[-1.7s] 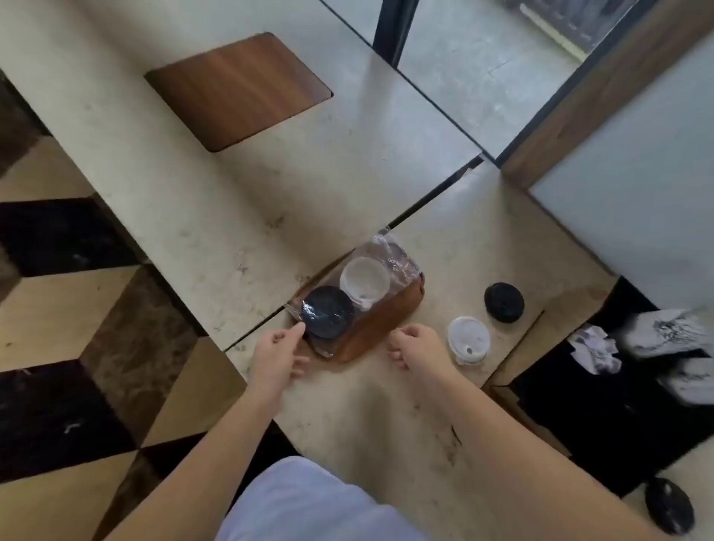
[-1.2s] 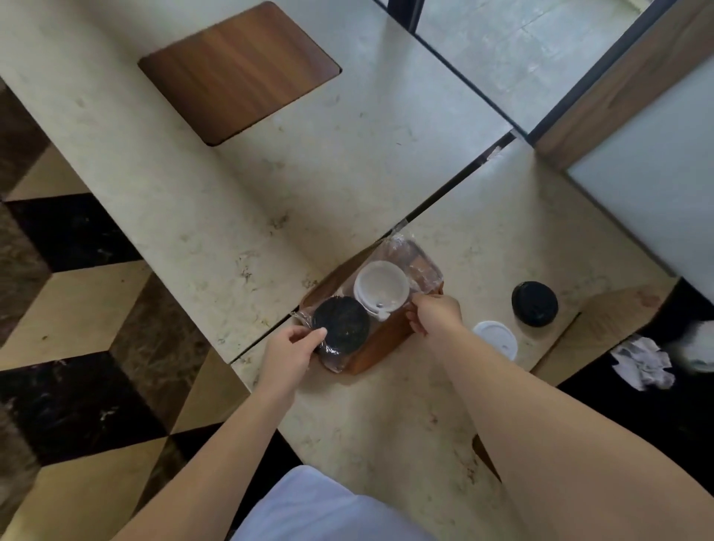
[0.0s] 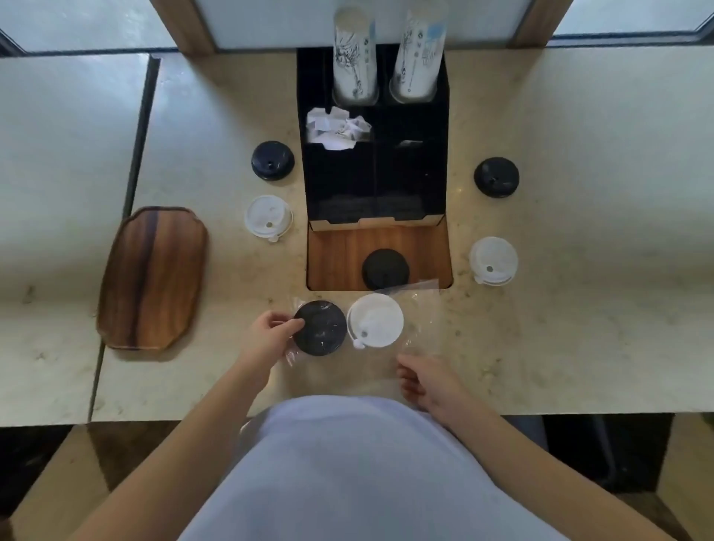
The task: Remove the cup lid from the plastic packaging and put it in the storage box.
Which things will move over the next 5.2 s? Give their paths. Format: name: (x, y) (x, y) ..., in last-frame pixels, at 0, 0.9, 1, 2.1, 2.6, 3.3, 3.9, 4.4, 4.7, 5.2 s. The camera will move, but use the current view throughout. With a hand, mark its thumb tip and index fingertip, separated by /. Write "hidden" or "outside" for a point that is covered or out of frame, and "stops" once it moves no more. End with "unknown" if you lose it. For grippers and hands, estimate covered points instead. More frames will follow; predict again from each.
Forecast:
clear plastic bag: (366, 323) (397, 326) (396, 326) (398, 333) (388, 329) (381, 331) (375, 329) (381, 331) (386, 329) (380, 328)
black cup lid: (319, 327) (310, 328) (309, 328) (304, 329) (313, 330) (326, 331) stops
white cup lid: (375, 320) (389, 321) (388, 321) (383, 327) (371, 325) (371, 325) (370, 325) (463, 311) (429, 197) (400, 186)
left hand: (301, 323)/(294, 325) (384, 349)/(380, 302) (383, 349)/(380, 306) (376, 353)/(374, 298) (362, 359)/(348, 286) (327, 353)/(324, 299) (326, 351)/(323, 299) (327, 349)/(324, 297) (322, 346)/(323, 295) (317, 348)/(322, 298)
right hand: (396, 358)/(400, 365) (413, 330)/(427, 340) (410, 331)/(423, 339) (467, 341)/(469, 351) (440, 324)/(441, 312) (411, 331)/(403, 323) (390, 325)/(391, 323) (468, 296)/(476, 294) (442, 210)/(442, 191) (418, 202)/(414, 182)

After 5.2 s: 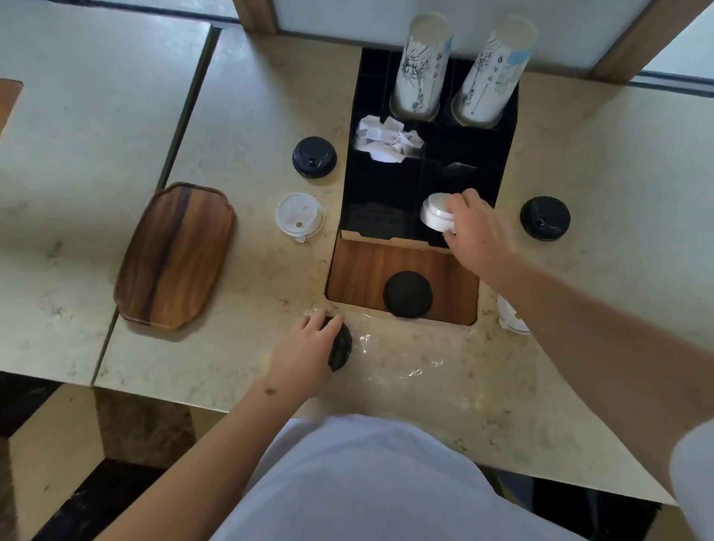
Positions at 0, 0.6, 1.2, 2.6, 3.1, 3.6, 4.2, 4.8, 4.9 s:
clear plastic bag: (390, 357) (394, 355) (388, 365) (380, 360) (358, 355) (341, 333) (359, 331) (353, 323) (354, 322)
black cup lid: (339, 345) (337, 343) (340, 352) (354, 348) (375, 357) (436, 257) (381, 208) (372, 205) (375, 205)
left hand: (323, 361)/(338, 311) (325, 363)/(338, 311) (332, 381)/(344, 320) (330, 341)/(335, 345) (300, 337)/(298, 340) (260, 330)/(260, 334) (274, 322)/(278, 332) (273, 315)/(274, 324) (273, 321)/(275, 321)
right hand: (455, 232)/(455, 211) (460, 290)/(463, 292) (410, 378)/(396, 371) (380, 362)/(382, 364) (398, 367)/(396, 363) (455, 266)/(450, 268) (387, 222)/(391, 197) (380, 220)/(382, 205) (393, 228)/(399, 222)

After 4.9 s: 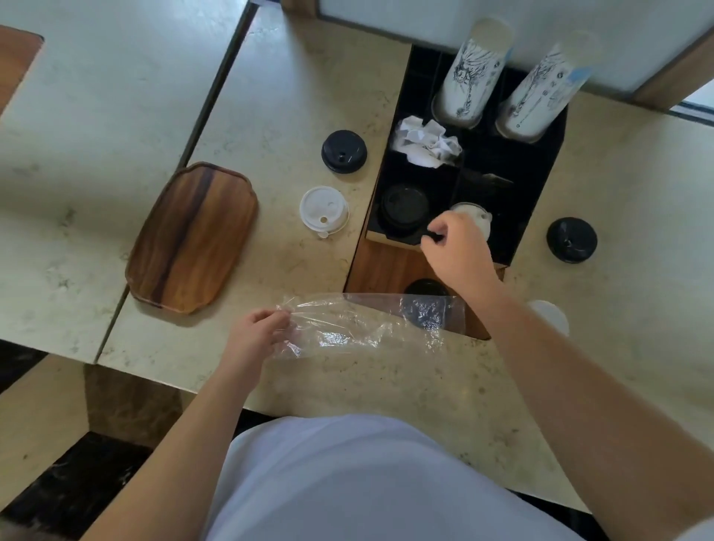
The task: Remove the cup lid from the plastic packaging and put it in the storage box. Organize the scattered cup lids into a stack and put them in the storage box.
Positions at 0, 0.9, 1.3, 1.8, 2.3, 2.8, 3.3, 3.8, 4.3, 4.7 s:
clear plastic bag: (370, 326) (330, 341) (274, 327) (251, 328) (236, 322) stops
black cup lid: (426, 302) (426, 302) (426, 302) (426, 302) (426, 302) (425, 302) (441, 294) (488, 287) (521, 266) (531, 265)
left hand: (289, 318)/(291, 317) (261, 371)/(261, 368) (212, 383)/(219, 384) (206, 389)/(210, 389) (288, 332)/(287, 328) (399, 305)/(388, 288) (417, 268)/(414, 272) (480, 258)/(487, 258) (524, 232)/(535, 239) (522, 229)/(544, 238)
right hand: (425, 236)/(430, 229) (399, 322)/(396, 328) (325, 265)/(322, 268) (285, 264)/(296, 241) (422, 353)/(420, 345) (439, 310)/(451, 299) (461, 305)/(469, 295) (515, 300)/(512, 287) (565, 258)/(585, 245) (551, 249)/(595, 223)

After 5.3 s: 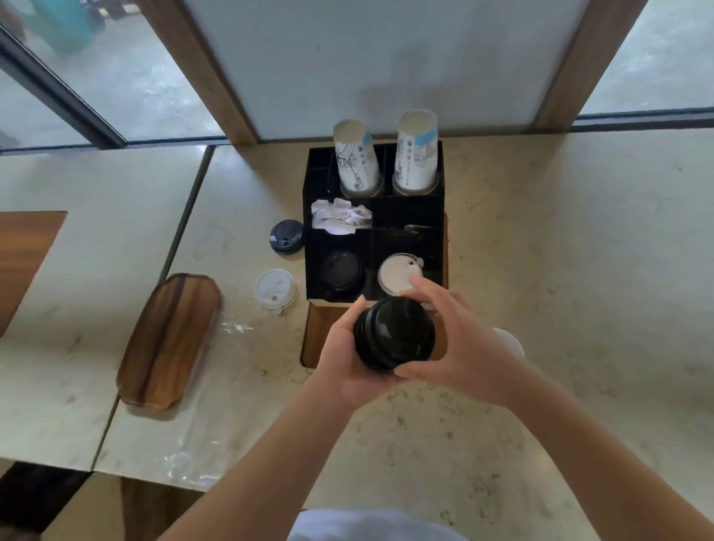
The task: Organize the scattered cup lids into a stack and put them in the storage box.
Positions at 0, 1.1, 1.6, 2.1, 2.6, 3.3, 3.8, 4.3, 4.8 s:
black cup lid: (399, 331) (217, 348) (210, 318) (208, 318) (217, 370) hidden hidden hidden hidden
black cup lid: (287, 236) (287, 236) (277, 236) (232, 242) (234, 357) (290, 378) (340, 338) (340, 275) (374, 264)
left hand: (370, 300)/(410, 311) (217, 332)/(245, 314) (194, 296)/(219, 289) (192, 297)/(217, 288) (217, 332)/(255, 326) (291, 353)/(316, 355) (333, 331)/(353, 334) (320, 283)/(323, 286) (332, 277)/(347, 244)
right hand: (400, 374)/(405, 282) (206, 380)/(202, 322) (269, 257)/(282, 220) (211, 262)/(234, 228) (202, 397)/(209, 328) (262, 409)/(275, 348) (314, 360)/(337, 303) (326, 299)/(346, 250) (347, 267)/(380, 250)

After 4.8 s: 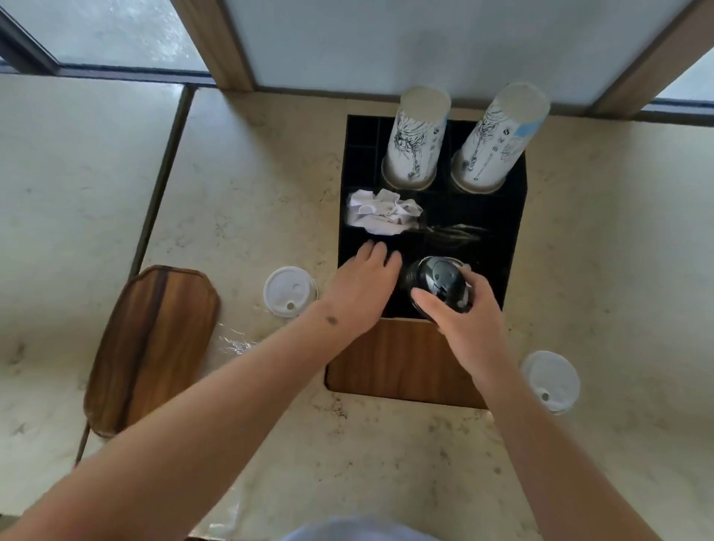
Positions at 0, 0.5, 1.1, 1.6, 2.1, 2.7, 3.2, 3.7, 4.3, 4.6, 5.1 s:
black cup lid: (380, 286) (388, 290) (403, 282) (367, 288) hidden hidden hidden hidden hidden hidden hidden
black cup lid: (442, 284) (466, 309) (462, 318) (400, 286) (370, 278) (368, 282) (370, 282) (369, 282) (380, 285) stops
white cup lid: (290, 291) (290, 291) (290, 291) (290, 291) (290, 291) (290, 291) (290, 291) (290, 291) (302, 289) (350, 290) (495, 409)
left hand: (374, 288)/(395, 247) (369, 290)/(397, 262) (409, 287)/(375, 240) (358, 335)/(356, 322) (347, 295)/(350, 282) (359, 303)/(366, 300) (362, 290)/(361, 300) (362, 288)/(357, 290) (309, 307)/(282, 274) (366, 321)/(319, 248) (491, 378)/(478, 340)
right hand: (414, 291)/(447, 265) (442, 316)/(466, 291) (438, 327)/(466, 293) (382, 312)/(411, 250) (358, 301)/(389, 262) (366, 304)/(382, 260) (367, 309)/(389, 272) (370, 310)/(388, 249) (338, 370)/(337, 350) (354, 330)/(346, 325) (519, 391)/(478, 379)

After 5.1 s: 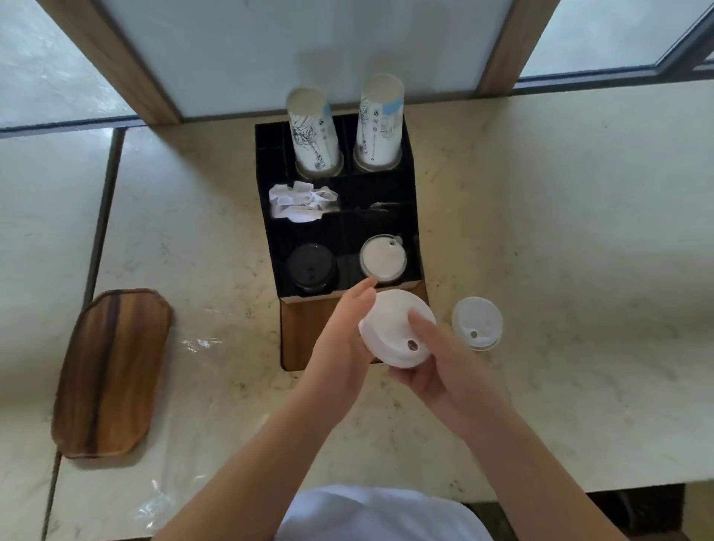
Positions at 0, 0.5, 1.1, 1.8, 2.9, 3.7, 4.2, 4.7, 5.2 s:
white cup lid: (383, 258) (383, 258) (383, 258) (383, 258) (385, 263) (378, 259) (375, 245) hidden hidden
white cup lid: (397, 328) (401, 327) (362, 350) (363, 392) hidden hidden hidden hidden hidden
white cup lid: (477, 322) (475, 320) (448, 316) (364, 346) (338, 332) (334, 333) (385, 284) (377, 254) (379, 255)
left hand: (381, 298)/(382, 280) (401, 304)/(399, 280) (339, 313)/(372, 301) (338, 317)/(382, 311) (323, 293)/(354, 293) (323, 295)/(352, 299) (371, 262)/(384, 270) (369, 268)/(370, 250) (378, 276)/(365, 242)
right hand: (408, 306)/(383, 308) (458, 329)/(487, 304) (436, 326)/(471, 288) (358, 390)/(367, 310) (397, 268)/(373, 238) (361, 234)/(403, 242) (376, 312)/(380, 261) (384, 278)/(387, 229) (386, 280)/(387, 236)

